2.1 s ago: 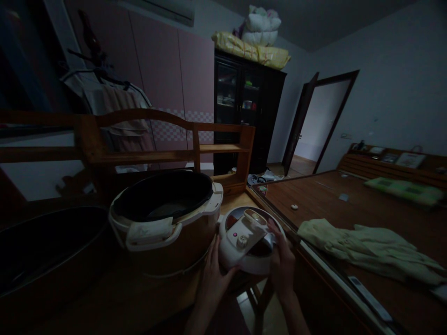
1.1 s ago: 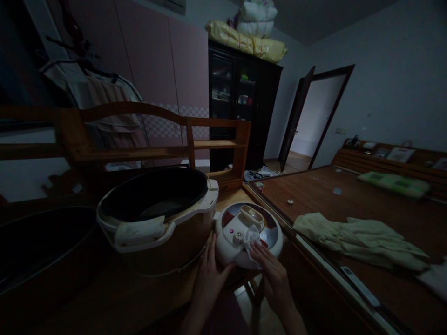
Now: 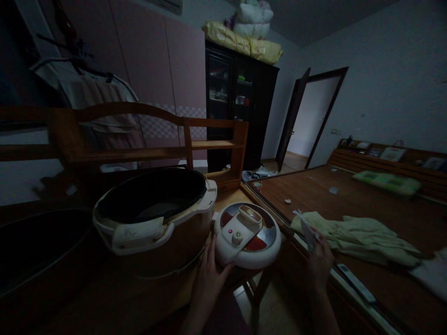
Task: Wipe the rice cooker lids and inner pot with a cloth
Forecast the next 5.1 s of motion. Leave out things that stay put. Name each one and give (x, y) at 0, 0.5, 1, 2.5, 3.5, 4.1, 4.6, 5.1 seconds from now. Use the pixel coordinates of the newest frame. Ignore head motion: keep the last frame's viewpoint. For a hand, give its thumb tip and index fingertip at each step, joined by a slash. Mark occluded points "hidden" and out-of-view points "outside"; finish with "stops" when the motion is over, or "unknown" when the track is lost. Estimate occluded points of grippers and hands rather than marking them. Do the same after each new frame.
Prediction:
small white wiping cloth: (307, 233) (272, 226) (287, 249) (292, 231) (267, 231) (268, 234) (298, 241) (277, 232)
right hand: (316, 239)/(312, 229) (277, 239)/(273, 227) (297, 249)/(288, 244) (299, 236)/(295, 227) (277, 242)/(267, 234) (283, 242)/(271, 241) (310, 244)/(305, 237) (286, 244)/(280, 233)

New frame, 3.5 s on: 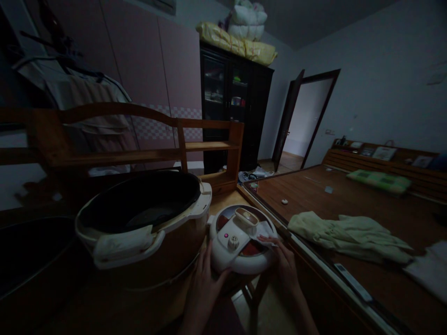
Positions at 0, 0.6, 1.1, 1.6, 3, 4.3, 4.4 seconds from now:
small white wiping cloth: (264, 234) (264, 237) (295, 243) (274, 235) (261, 252) (241, 273) (241, 272)
right hand: (274, 245)/(264, 238) (280, 246)/(267, 245) (308, 246)/(302, 239) (283, 247)/(277, 236) (269, 285)/(261, 269) (259, 300)/(244, 286) (261, 301)/(247, 286)

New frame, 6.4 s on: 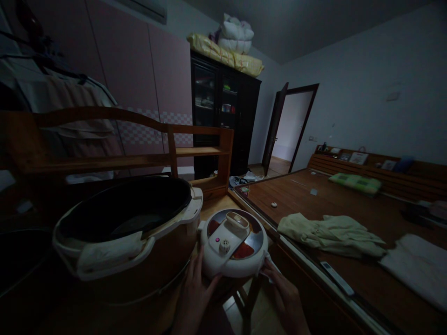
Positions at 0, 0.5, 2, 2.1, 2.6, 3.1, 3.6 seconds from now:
small white wiping cloth: (267, 263) (269, 262) hidden (271, 252) (268, 252) (261, 233) (216, 224)
left hand: (215, 270)/(204, 248) (216, 270)/(204, 248) (215, 269)/(203, 247) (215, 269)/(203, 247) (215, 265)/(203, 242) (210, 276)/(201, 246) (208, 277)/(202, 248)

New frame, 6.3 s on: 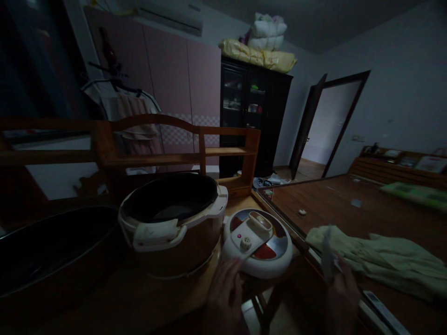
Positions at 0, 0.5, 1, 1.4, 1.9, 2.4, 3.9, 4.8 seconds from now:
small white wiping cloth: (328, 254) (230, 227) (224, 244) (222, 258) (243, 274) (278, 259) (315, 259) (290, 254)
left hand: (239, 281)/(245, 264) (200, 310)/(206, 288) stops
right hand: (322, 257)/(319, 243) (229, 245)/(223, 236) (224, 276)/(214, 266) (240, 284)/(223, 282) (268, 296)/(250, 285) (295, 296)/(282, 274) (322, 279)/(315, 265) (295, 281)/(288, 263)

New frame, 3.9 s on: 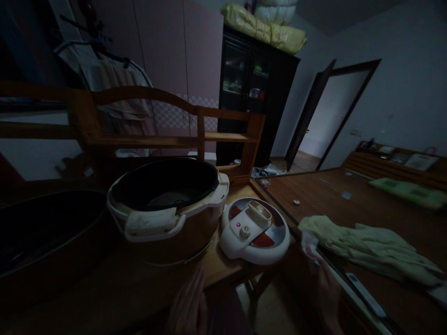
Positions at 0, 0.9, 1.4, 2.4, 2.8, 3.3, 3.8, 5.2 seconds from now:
small white wiping cloth: (311, 248) (289, 243) (274, 246) (285, 262) (264, 249) (306, 245) (260, 245) (313, 236)
left hand: (202, 296)/(208, 277) (201, 295)/(207, 277) (203, 293)/(209, 277) (202, 293)/(209, 277) (202, 292)/(209, 277) (202, 292)/(208, 277) (202, 292)/(209, 276) (212, 291)/(217, 271)
right hand: (316, 267)/(311, 253) (292, 268)/(286, 251) (281, 277)/(275, 255) (299, 296)/(290, 275) (280, 278)/(271, 259) (315, 271)/(310, 252) (276, 276)/(265, 255) (324, 255)/(319, 243)

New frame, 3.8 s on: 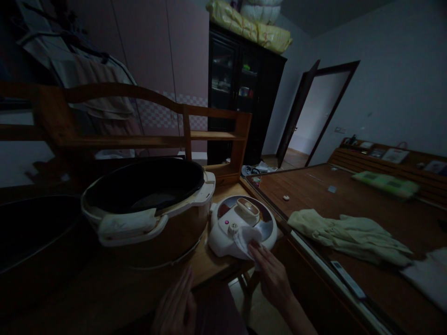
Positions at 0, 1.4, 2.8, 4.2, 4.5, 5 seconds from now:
small white wiping cloth: (247, 241) (297, 228) (248, 218) (242, 214) (229, 210) (207, 222)
left hand: (190, 292)/(196, 276) (200, 290)/(204, 269) (222, 284)/(222, 264) (219, 287)/(222, 264) (218, 289)/(222, 265) (209, 295)/(219, 268)
right hand: (262, 269)/(251, 250) (307, 246)/(303, 235) (260, 230)/(251, 219) (258, 223)/(250, 213) (242, 218)/(233, 212) (217, 233)/(211, 231)

